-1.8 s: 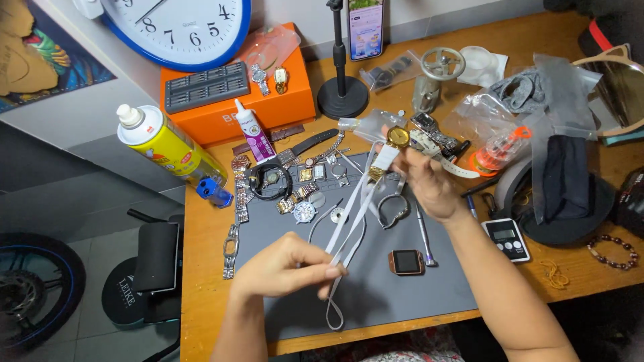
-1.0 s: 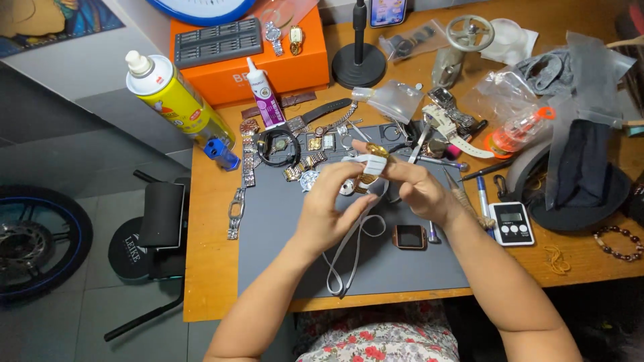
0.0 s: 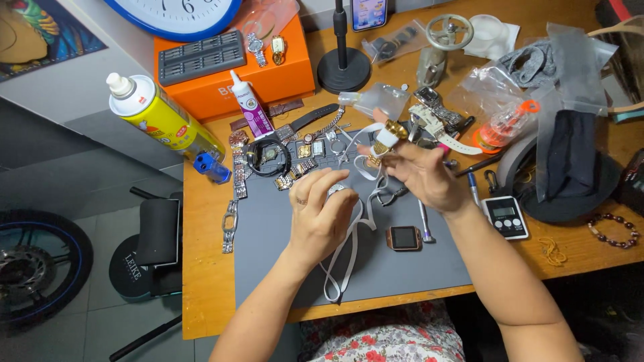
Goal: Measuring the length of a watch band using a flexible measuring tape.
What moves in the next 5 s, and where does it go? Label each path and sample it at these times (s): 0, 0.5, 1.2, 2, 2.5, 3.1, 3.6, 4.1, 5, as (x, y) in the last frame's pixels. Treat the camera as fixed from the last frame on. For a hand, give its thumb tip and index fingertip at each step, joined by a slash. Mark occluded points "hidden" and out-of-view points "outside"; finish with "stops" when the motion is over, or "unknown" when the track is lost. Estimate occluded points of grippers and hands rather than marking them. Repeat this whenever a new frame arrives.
gold metal wristwatch: (393, 133) (405, 118) (411, 117) (396, 128) (362, 167) (382, 142) (408, 119) (415, 109) (360, 168)
white flat shoelace: (362, 206) (362, 199) (370, 207) (363, 200) (338, 221) (346, 198) (331, 180) (338, 189) (362, 202)
left hand: (355, 192)/(355, 193) (358, 212)/(340, 226) (287, 272)/(293, 252) (359, 202)/(346, 192) (341, 192)/(338, 185) (348, 221)/(332, 227) (260, 253)/(276, 260) (80, 307)/(92, 338) (356, 188)/(345, 182)
right hand: (448, 145)/(368, 137) (462, 126)/(386, 118) (452, 136)/(397, 102) (450, 134)/(385, 109) (431, 159)/(354, 147) (441, 143)/(367, 138) (453, 129)/(388, 125) (441, 123)/(404, 91) (384, 194)/(340, 181)

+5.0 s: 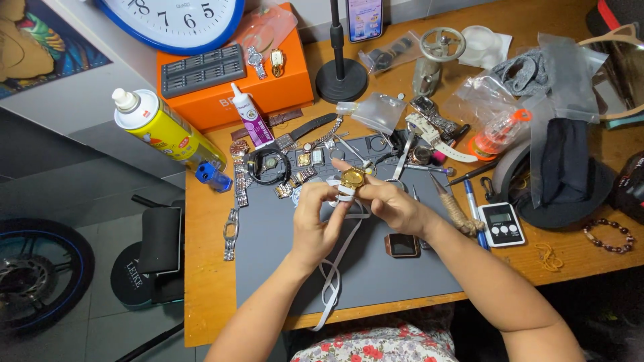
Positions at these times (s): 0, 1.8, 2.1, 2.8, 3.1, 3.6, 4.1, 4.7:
gold metal wristwatch: (351, 180) (402, 149) (392, 162) (335, 194) (329, 195) (322, 184) (310, 180) (293, 176)
white flat shoelace: (354, 213) (328, 191) (335, 212) (333, 236) (326, 232) (339, 210) (324, 217) (350, 171)
left hand: (348, 200)/(337, 193) (172, 170)/(175, 170) (297, 281)/(352, 281) (333, 198)/(341, 188) (326, 194)/(338, 181) (329, 199)/(319, 163) (309, 188)/(318, 172) (302, 194)/(303, 170)
right hand: (374, 206)/(333, 192) (438, 177)/(375, 151) (446, 178)/(366, 170) (338, 221)/(340, 223) (339, 218)/(346, 221) (348, 192)/(341, 198) (337, 208)/(330, 214) (487, 122)/(485, 112)

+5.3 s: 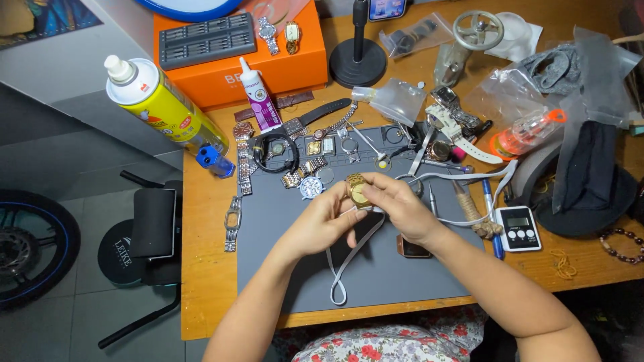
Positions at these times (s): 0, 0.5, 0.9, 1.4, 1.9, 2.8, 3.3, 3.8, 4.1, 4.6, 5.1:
gold metal wristwatch: (359, 193) (365, 186) (362, 183) (360, 181) (361, 179) (358, 184) (344, 175) (345, 178) (341, 176) (342, 174) (358, 189)
white flat shoelace: (378, 217) (379, 214) (377, 223) (376, 220) (376, 213) (377, 210) (373, 206) (361, 237) (361, 237) (372, 218) (367, 229)
left hand: (360, 214)/(364, 201) (360, 206)/(364, 196) (363, 201)/(366, 191) (354, 201)/(361, 193) (358, 195)/(367, 181) (364, 197)/(365, 199) (355, 185)/(355, 187) (356, 185)/(358, 187) (356, 187)/(357, 184) (352, 191)/(353, 181) (365, 206)/(366, 195)
right hand: (366, 185)/(349, 180) (366, 180)/(354, 170) (363, 193)/(353, 171) (368, 207)/(356, 172) (370, 195)/(369, 198) (387, 196)/(380, 195) (383, 190)/(380, 187) (355, 206)/(357, 210) (355, 206)/(357, 209) (368, 194)/(360, 177) (358, 206)/(366, 198)

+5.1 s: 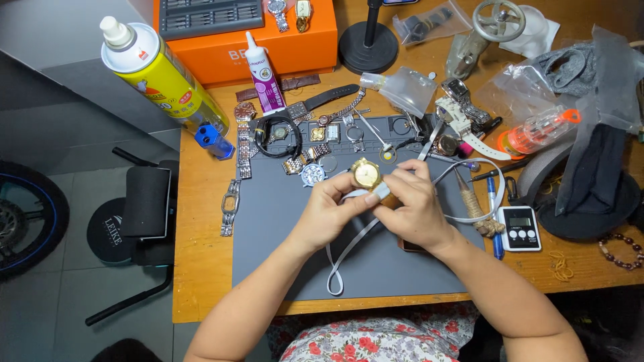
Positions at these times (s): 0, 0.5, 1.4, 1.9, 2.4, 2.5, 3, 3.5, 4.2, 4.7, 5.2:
gold metal wristwatch: (367, 177) (351, 163) (310, 143) (347, 164) (351, 167) (351, 168) (349, 164) (346, 167) (333, 155) (341, 164) (349, 165)
white flat shoelace: (374, 219) (375, 196) (370, 150) (376, 206) (374, 204) (374, 204) (374, 209) (368, 231) (369, 227) stops
left hand: (375, 195)/(376, 185) (365, 183)/(368, 174) (314, 162)/(319, 150) (350, 179)/(346, 178) (355, 185)/(352, 182) (356, 184)/(354, 182) (360, 178)/(356, 176) (361, 175)/(356, 177) (353, 173)/(344, 162) (358, 185)/(349, 174) (363, 189)/(355, 176)
right hand: (365, 195)/(375, 188) (376, 203)/(380, 146) outside (382, 184)/(370, 166) (376, 184)/(372, 185) (376, 184)/(373, 184) (372, 185)/(370, 184) (361, 197)/(357, 194) (382, 191)/(380, 166) (369, 199)/(363, 178) (386, 176)/(346, 179)

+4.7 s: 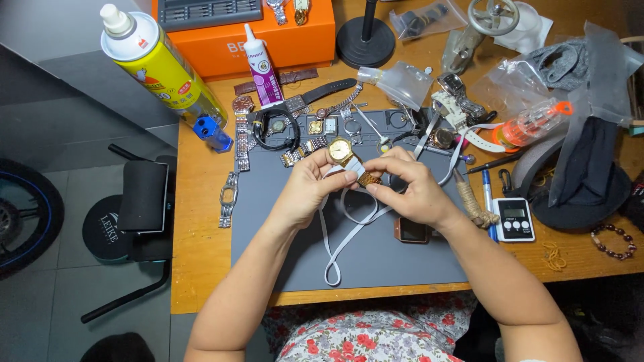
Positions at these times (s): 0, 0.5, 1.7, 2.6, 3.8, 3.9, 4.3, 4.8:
gold metal wristwatch: (342, 153) (351, 153) (340, 151) (349, 148) (370, 143) (369, 145) (375, 149) (392, 142)
white flat shoelace: (368, 216) (372, 214) (361, 190) (376, 198) (375, 200) (374, 200) (376, 200) (387, 192)
left hand: (359, 173)/(351, 163) (364, 177)/(356, 165) (359, 167)/(348, 160) (363, 168)/(354, 154) (370, 167)/(367, 156) (371, 168)/(368, 157) (376, 179)/(375, 158) (375, 169)/(376, 162)
right hand: (370, 189)/(364, 168) (387, 163)/(347, 168) (361, 236)/(338, 189) (402, 147)/(393, 140) (382, 167)/(381, 163) (381, 168)/(381, 163) (380, 168)/(381, 169) (405, 140)/(406, 144)

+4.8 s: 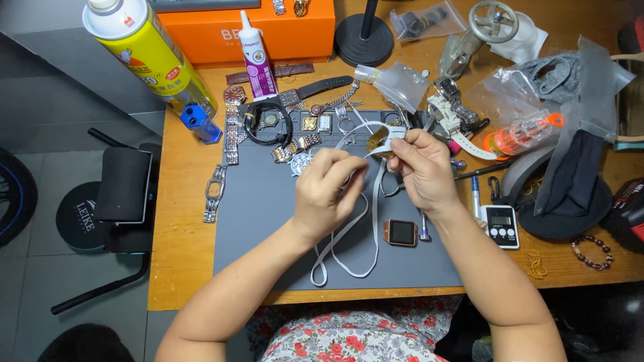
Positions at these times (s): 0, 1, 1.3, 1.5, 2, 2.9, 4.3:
gold metal wristwatch: (382, 141) (379, 160) (365, 161) (363, 163) (338, 145) (363, 160) (366, 162)
white flat shoelace: (375, 191) (364, 203) (362, 199) (360, 198) (382, 131) (364, 191) (360, 191)
left hand: (364, 166)/(366, 160) (366, 174)/(374, 173) (358, 157)/(366, 157) (356, 155)/(365, 150) (328, 139)/(336, 135) (359, 154)/(365, 147) (358, 163)/(359, 156)
right hand: (396, 139)/(396, 144) (379, 153)/(382, 159) (386, 148)/(372, 151) (380, 160)/(371, 159) (567, 119)/(564, 143) (382, 161)/(377, 155) (381, 156)/(378, 157)

